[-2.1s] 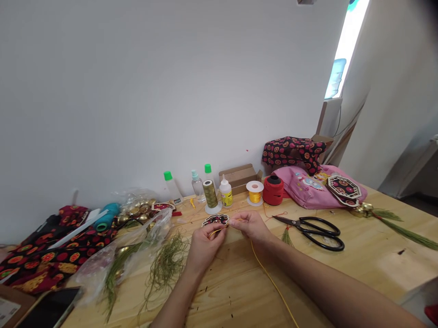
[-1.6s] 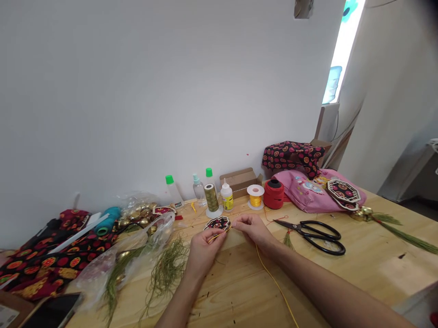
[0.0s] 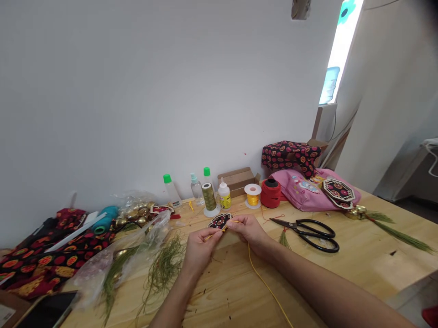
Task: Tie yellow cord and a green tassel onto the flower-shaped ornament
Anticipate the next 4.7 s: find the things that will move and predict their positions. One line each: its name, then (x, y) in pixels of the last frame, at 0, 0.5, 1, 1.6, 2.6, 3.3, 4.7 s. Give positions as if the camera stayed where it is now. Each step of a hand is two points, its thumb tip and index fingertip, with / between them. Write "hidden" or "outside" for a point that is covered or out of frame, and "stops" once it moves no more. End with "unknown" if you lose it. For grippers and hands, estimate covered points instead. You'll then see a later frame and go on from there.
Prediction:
length of yellow cord: (253, 268) (256, 266) (261, 255) (266, 271) (271, 275) (272, 277) (254, 260)
left hand: (222, 231)/(223, 230) (226, 234)/(229, 230) (223, 234)/(225, 235) (225, 234)/(228, 239) (221, 230)/(219, 227) (223, 230)/(219, 229) (224, 234)/(222, 230)
right hand: (227, 223)/(228, 229) (224, 225)/(225, 229) (237, 216)/(231, 224) (225, 238)/(217, 232) (227, 232)/(223, 232) (230, 233)/(224, 233) (259, 207)/(260, 214)

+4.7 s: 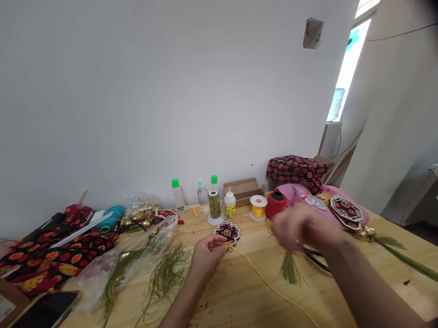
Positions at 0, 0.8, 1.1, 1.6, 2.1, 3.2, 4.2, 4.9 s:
flower-shaped patterned ornament: (227, 233) (226, 232) (227, 231) (225, 229) (227, 229) (229, 242) (228, 240) (228, 237)
length of yellow cord: (260, 275) (276, 282) (277, 280) (274, 278) (274, 284) (272, 282) (268, 282) (268, 281)
left hand: (230, 244)/(228, 240) (229, 247)/(229, 244) (226, 240)/(229, 236) (221, 236)/(222, 238) (227, 239)/(229, 236) (230, 239)/(235, 235) (230, 240)/(234, 234) (234, 242)/(236, 240)
right hand: (269, 219)/(269, 226) (234, 237)/(233, 242) (240, 227)/(237, 231) (240, 227)/(236, 232) (230, 243)/(225, 233) (235, 234)/(231, 240) stops

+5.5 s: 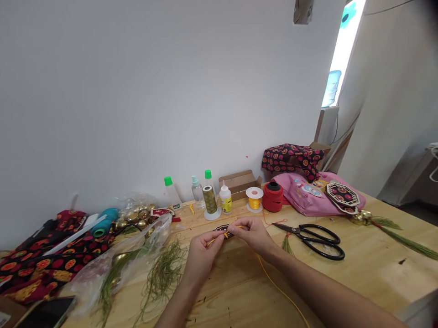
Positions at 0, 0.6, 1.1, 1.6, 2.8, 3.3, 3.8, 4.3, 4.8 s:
length of yellow cord: (266, 272) (265, 273) (237, 232) hidden (237, 229) (237, 234) (272, 276) (275, 276) (260, 268)
right hand: (227, 229)/(227, 232) (226, 232)/(224, 237) (226, 232)/(224, 236) (228, 232)/(226, 239) (229, 229)/(228, 232) (230, 231)/(226, 236) (228, 231)/(226, 234) (231, 228)/(233, 235) (229, 241)/(217, 238)

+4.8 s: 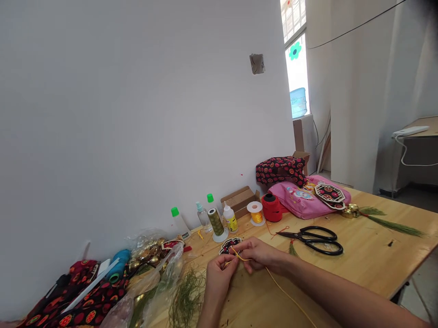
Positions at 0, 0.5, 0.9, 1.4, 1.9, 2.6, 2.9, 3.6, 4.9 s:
flower-shaped patterned ornament: (231, 246) (232, 246) (230, 246) (232, 243) (233, 243) (233, 249) (232, 250) (234, 256) (232, 245)
length of yellow cord: (273, 278) (296, 294) (272, 285) (267, 286) (263, 289) (262, 268) (266, 289) (288, 275) (276, 273)
left hand: (239, 258)/(240, 260) (238, 254)/(239, 257) (235, 252)/(234, 253) (235, 253)/(234, 250) (240, 256)/(234, 249) (239, 260)/(236, 255) (239, 260)/(240, 260) (236, 254)/(237, 254) (234, 251)/(235, 250)

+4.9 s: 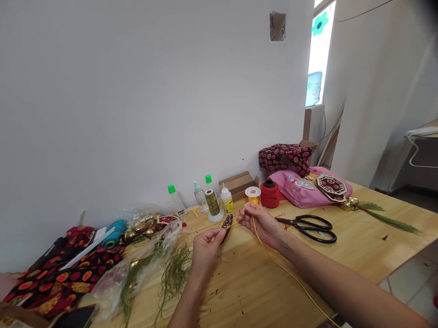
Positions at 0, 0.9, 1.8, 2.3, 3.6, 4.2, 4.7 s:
flower-shaped patterned ornament: (227, 225) (235, 238) (231, 234) (229, 235) (230, 235) (228, 231) (229, 236)
length of yellow cord: (268, 254) (271, 262) (272, 260) (272, 272) (269, 271) (270, 266) (271, 272)
left hand: (228, 230)/(228, 229) (246, 245)/(252, 245) (234, 240)/(236, 243) (232, 237)/(234, 238) (230, 235)/(231, 240) (228, 236)/(232, 237) (230, 234)/(232, 233)
right hand: (246, 206)/(248, 211) (238, 213)/(240, 220) (236, 241)/(232, 243) (236, 234)/(234, 241) (235, 237)/(231, 241) stops

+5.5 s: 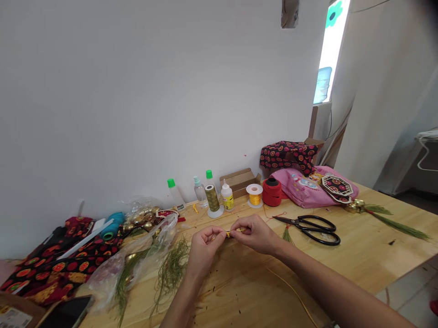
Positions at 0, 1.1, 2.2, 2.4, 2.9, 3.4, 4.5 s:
flower-shaped patterned ornament: (227, 235) (229, 230) (224, 231) (224, 231) (222, 230) (223, 229) (224, 223)
length of yellow cord: (272, 272) (270, 270) (268, 267) (268, 267) (257, 259) (268, 255) (286, 276)
left hand: (228, 232)/(227, 236) (230, 234)/(228, 238) (232, 240)/(234, 242) (233, 241)/(233, 243) (231, 238)/(231, 240) (232, 238)/(234, 238) (230, 233)/(232, 237)
right hand: (234, 232)/(228, 237) (235, 234)/(231, 238) (233, 234)/(230, 237) (233, 234)/(231, 240) (233, 232)/(236, 237) (237, 224)/(241, 227) (234, 239)/(221, 233)

